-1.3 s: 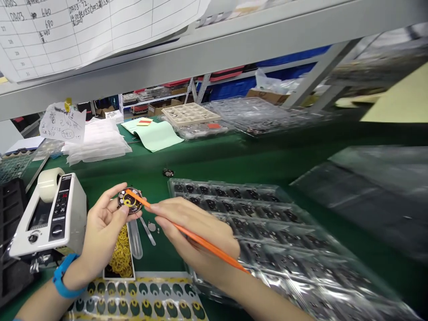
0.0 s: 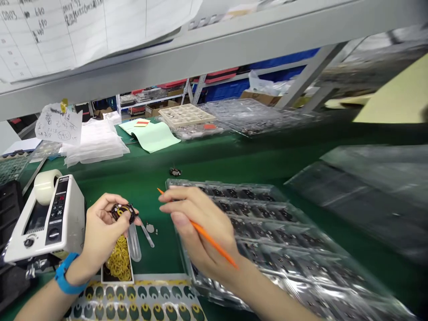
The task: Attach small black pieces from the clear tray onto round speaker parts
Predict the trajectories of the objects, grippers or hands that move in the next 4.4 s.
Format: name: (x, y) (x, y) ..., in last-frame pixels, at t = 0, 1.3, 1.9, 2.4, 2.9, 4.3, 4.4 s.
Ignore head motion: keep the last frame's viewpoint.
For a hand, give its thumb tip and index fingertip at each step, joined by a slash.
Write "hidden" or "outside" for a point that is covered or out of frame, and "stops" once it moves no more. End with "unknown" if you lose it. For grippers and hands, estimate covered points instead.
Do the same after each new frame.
orange plastic pry stick: (198, 228) (164, 202) (181, 195) (183, 185) (172, 184) (191, 194) (186, 198)
round black speaker part: (123, 213) (97, 181) (107, 192) (115, 192) (121, 192) (136, 203) (138, 203)
yellow ring-shaped adhesive backing: (120, 210) (132, 205) hidden hidden hidden hidden hidden
left hand: (135, 207)/(127, 204) (102, 189)/(98, 173) (115, 197)/(106, 179) unknown
right hand: (177, 210)/(160, 217) (133, 208)/(138, 215) (188, 194)/(184, 196) (180, 197)/(176, 190) (167, 180)/(170, 182) (156, 196)/(157, 206) (151, 198)/(154, 209)

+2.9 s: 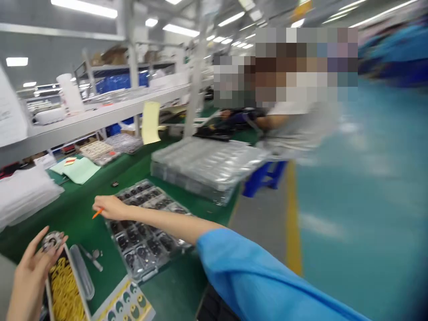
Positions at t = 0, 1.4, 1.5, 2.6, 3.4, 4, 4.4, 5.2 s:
orange plastic pry stick: (98, 213) (90, 218) (89, 222) (80, 252) (77, 254) (85, 256) stops
round black speaker part: (52, 243) (59, 245) (61, 244) (60, 252) (62, 253) (61, 259) (61, 260) (60, 267)
small flat black piece: hidden (68, 237) (66, 243) (63, 247) hidden hidden hidden hidden
left hand: (53, 240)/(48, 228) (60, 251)/(54, 230) (62, 252)/(57, 231) (62, 252)/(58, 249) (63, 255)/(67, 253) (65, 257)/(63, 247) (65, 260)/(64, 248) (63, 258)/(59, 264)
right hand: (94, 212)/(96, 212) (72, 231)/(76, 238) (70, 234)/(74, 242) (68, 246)/(69, 252) (70, 243)/(65, 249) (67, 249)/(63, 252) (66, 254)/(63, 257) (68, 253)/(68, 261)

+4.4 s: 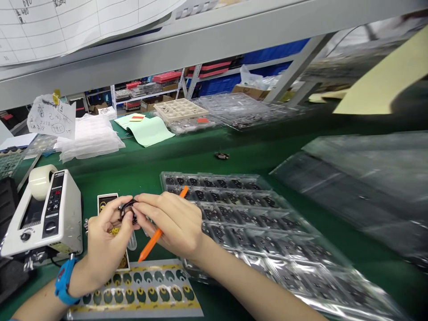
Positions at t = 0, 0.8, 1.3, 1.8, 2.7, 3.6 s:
orange plastic pry stick: (163, 226) (163, 224) (160, 215) (155, 209) hidden (164, 204)
left hand: (132, 212)/(133, 200) (133, 211)/(126, 212) (132, 209)/(129, 213) (122, 208)/(131, 200) (31, 272)/(35, 283) (120, 217)/(113, 236)
right hand: (137, 208)/(133, 210) (139, 208)/(138, 216) (133, 204)/(149, 222) (131, 198)/(138, 217) unknown

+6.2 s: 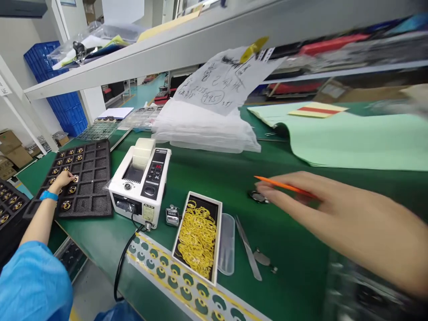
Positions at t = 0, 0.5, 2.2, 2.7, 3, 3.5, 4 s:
round black speaker part: (73, 178) (203, 168) hidden hidden hidden (299, 188) (343, 206)
yellow ring-shaped adhesive backing: hidden (205, 167) hidden hidden hidden (298, 190) (339, 206)
left hand: (79, 170)/(76, 171) (199, 158)/(197, 140) unknown

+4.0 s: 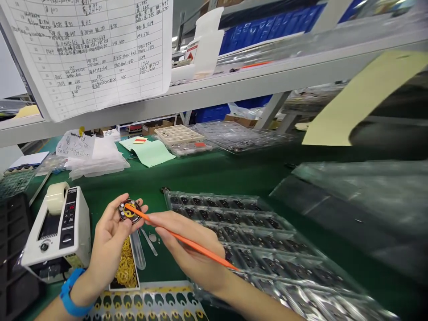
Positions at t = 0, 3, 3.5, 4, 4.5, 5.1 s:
orange plastic pry stick: (181, 237) hidden hidden (199, 178) (191, 231) (157, 233)
round black speaker part: (130, 211) hidden hidden (114, 195) (133, 209) (125, 204)
yellow ring-shaped adhesive backing: (129, 212) hidden hidden hidden (177, 219) hidden

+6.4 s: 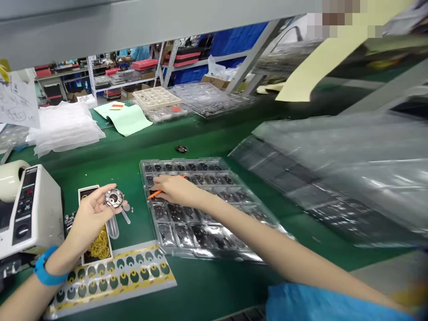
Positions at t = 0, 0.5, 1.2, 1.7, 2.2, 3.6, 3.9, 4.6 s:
orange plastic pry stick: (166, 187) (143, 173) (132, 181) (128, 181) (121, 184) hidden (132, 217) (137, 225)
round black speaker part: (114, 198) (104, 193) (107, 193) (110, 193) (105, 195) (92, 198) (96, 207) (98, 213)
left hand: (124, 204)/(117, 186) (106, 197)/(105, 176) (110, 203)/(114, 178) (112, 202)/(117, 182) (109, 197)/(110, 185) (100, 194)/(90, 198) (104, 203)/(99, 192) (101, 212)/(103, 196)
right hand: (160, 194)/(156, 195) (119, 185)/(122, 193) (112, 190)/(119, 201) (115, 191)/(120, 200) (113, 190)/(113, 196) unknown

